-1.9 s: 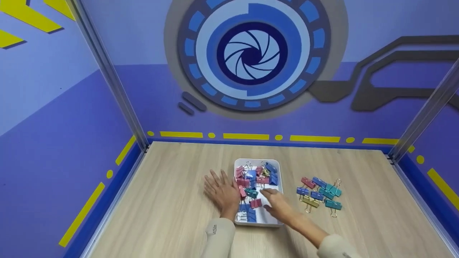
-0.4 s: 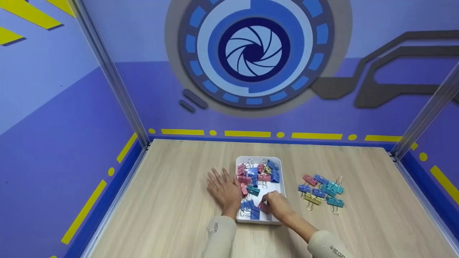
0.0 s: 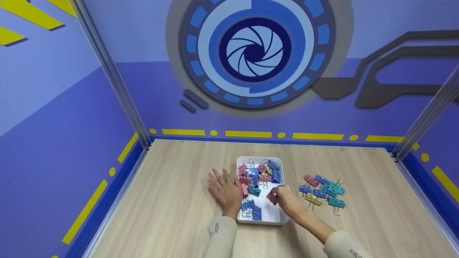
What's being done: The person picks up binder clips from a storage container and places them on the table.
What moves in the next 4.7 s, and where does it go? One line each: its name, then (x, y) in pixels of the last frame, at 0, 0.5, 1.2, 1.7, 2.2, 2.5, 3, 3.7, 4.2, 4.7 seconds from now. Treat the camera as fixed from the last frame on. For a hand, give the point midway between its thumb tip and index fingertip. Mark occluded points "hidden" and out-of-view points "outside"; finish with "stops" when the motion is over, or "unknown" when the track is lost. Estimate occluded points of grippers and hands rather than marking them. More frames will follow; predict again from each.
pink binder clip: (273, 198) (307, 200) (321, 210) stops
blue binder clip: (275, 177) (275, 177) (275, 177) (275, 177) (275, 177) (274, 178) (274, 179) (271, 194) (268, 197) (272, 197)
right hand: (276, 200) (307, 200) (323, 213) (324, 202) (288, 176) (274, 179) (276, 183) (273, 196) (269, 199) (274, 200)

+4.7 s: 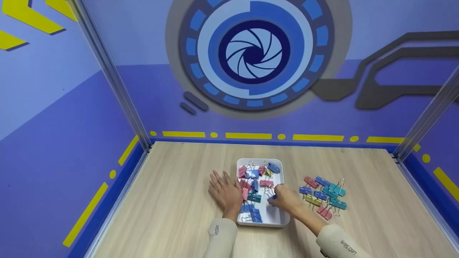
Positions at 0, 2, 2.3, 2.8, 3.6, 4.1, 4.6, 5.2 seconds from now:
blue binder clip: (273, 199) (352, 213) stops
blue binder clip: (273, 168) (273, 168) (273, 168) (272, 167) (270, 173) (271, 170) (290, 180) hidden
right hand: (274, 202) (348, 205) (315, 185) (275, 173) (275, 178) (277, 175) (293, 183) (310, 206)

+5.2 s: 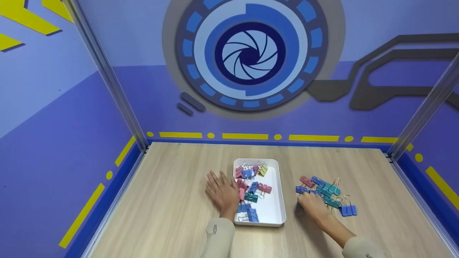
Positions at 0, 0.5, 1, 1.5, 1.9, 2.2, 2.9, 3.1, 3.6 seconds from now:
pink binder clip: (265, 188) (265, 188) (262, 188) (266, 193) (268, 199) (268, 202) (314, 214) (317, 218) (319, 213)
right hand: (306, 205) (292, 195) (263, 192) (267, 194) (268, 201) (270, 201) (313, 217) (315, 220) (319, 215)

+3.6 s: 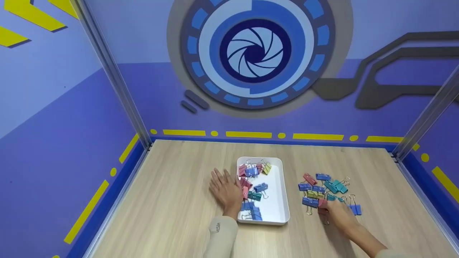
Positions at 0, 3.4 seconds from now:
blue binder clip: (260, 188) (279, 194)
right hand: (323, 214) (281, 196)

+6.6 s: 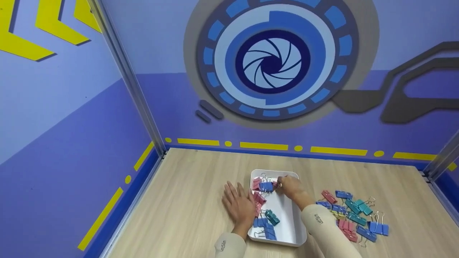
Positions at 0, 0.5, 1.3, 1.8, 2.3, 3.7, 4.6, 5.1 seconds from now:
yellow binder clip: (280, 183) (281, 201) (285, 213) (283, 217) (287, 220) (316, 215) stops
pink binder clip: (275, 184) (275, 184) (275, 184) (275, 184) (275, 184) (275, 184) (282, 208) (280, 224)
right hand: (282, 189) (287, 201) (286, 205) (284, 221) (287, 221) (298, 190) (283, 205) (285, 211)

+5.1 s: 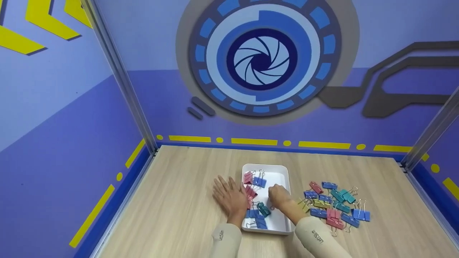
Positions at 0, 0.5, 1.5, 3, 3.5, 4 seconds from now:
pink binder clip: (271, 201) (281, 206) (303, 219) hidden hidden (310, 215)
blue binder clip: (259, 182) (259, 182) (259, 182) (263, 184) (269, 197) (276, 212)

